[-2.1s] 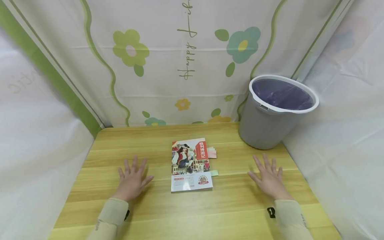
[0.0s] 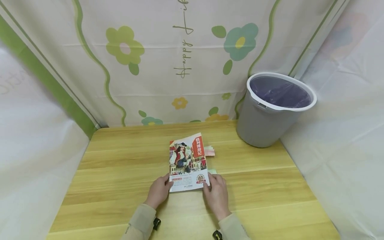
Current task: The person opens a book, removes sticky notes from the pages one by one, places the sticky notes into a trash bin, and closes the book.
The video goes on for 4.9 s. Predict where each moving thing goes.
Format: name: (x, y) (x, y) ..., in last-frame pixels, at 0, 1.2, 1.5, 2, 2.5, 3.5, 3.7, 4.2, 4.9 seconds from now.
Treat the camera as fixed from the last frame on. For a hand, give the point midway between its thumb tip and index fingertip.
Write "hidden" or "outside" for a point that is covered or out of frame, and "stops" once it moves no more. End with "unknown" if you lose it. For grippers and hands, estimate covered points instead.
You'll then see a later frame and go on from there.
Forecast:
illustrated paperback book: (188, 163) (187, 165) (184, 164) (176, 164) (173, 166) stops
left hand: (170, 179) (146, 174) (133, 169) (131, 165) (130, 162) (160, 159) (161, 159) (163, 160) (168, 163)
right hand: (206, 180) (179, 173) (172, 177) (161, 183) (160, 189) (160, 190) (161, 190) (181, 171) (192, 164)

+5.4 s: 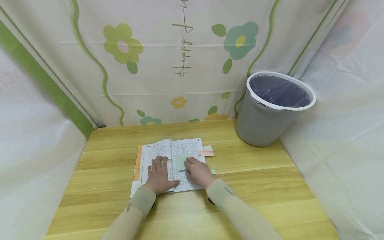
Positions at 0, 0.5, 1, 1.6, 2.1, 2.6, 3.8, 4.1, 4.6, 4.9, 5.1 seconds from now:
square pale green sticky note: (184, 163) (185, 162) (186, 162) (187, 161) (186, 160) (186, 159) (200, 145) (209, 141) (224, 128) (237, 115) (245, 105)
right hand: (185, 168) (181, 168) (182, 169) (186, 167) (186, 165) (188, 161) (204, 147) (212, 143) (232, 132) (247, 119) (257, 108)

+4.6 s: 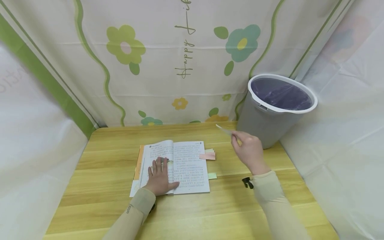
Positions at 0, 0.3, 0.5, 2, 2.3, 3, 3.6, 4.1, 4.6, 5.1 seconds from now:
square pale green sticky note: (225, 130) (238, 117) (247, 107) (273, 91) (272, 93) hidden hidden hidden hidden hidden
right hand: (233, 134) (248, 121) (259, 110) (283, 90) (280, 92) (281, 97) (290, 80) (283, 79) (249, 115) (231, 139)

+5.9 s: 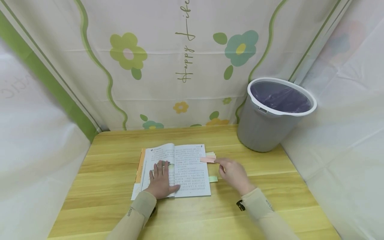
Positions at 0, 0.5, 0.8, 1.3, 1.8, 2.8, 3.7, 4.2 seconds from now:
narrow pink sticky note: (208, 160) (208, 160) (208, 160) (208, 160) (208, 160) (205, 159) (205, 159) (210, 152)
right hand: (218, 165) (214, 172) (214, 176) (212, 178) (212, 175) (207, 163) (209, 161) (215, 154)

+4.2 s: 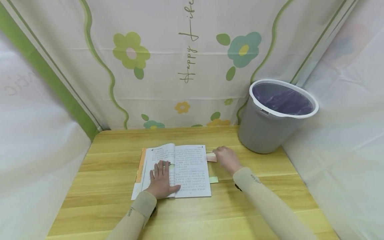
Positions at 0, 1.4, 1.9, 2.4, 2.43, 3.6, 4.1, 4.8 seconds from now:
narrow pink sticky note: (211, 153) (246, 111) (270, 96) (285, 95) (285, 95) hidden hidden hidden
right hand: (216, 155) (254, 113) (279, 98) (294, 96) (294, 97) (294, 102) (293, 99) (276, 118)

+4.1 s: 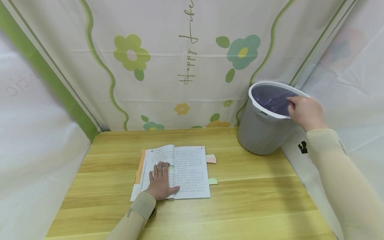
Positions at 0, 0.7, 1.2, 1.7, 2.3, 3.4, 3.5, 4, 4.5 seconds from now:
right hand: (292, 101) (275, 119) (249, 152) (235, 170) (220, 183) (209, 188) (209, 188) (208, 187) (207, 185)

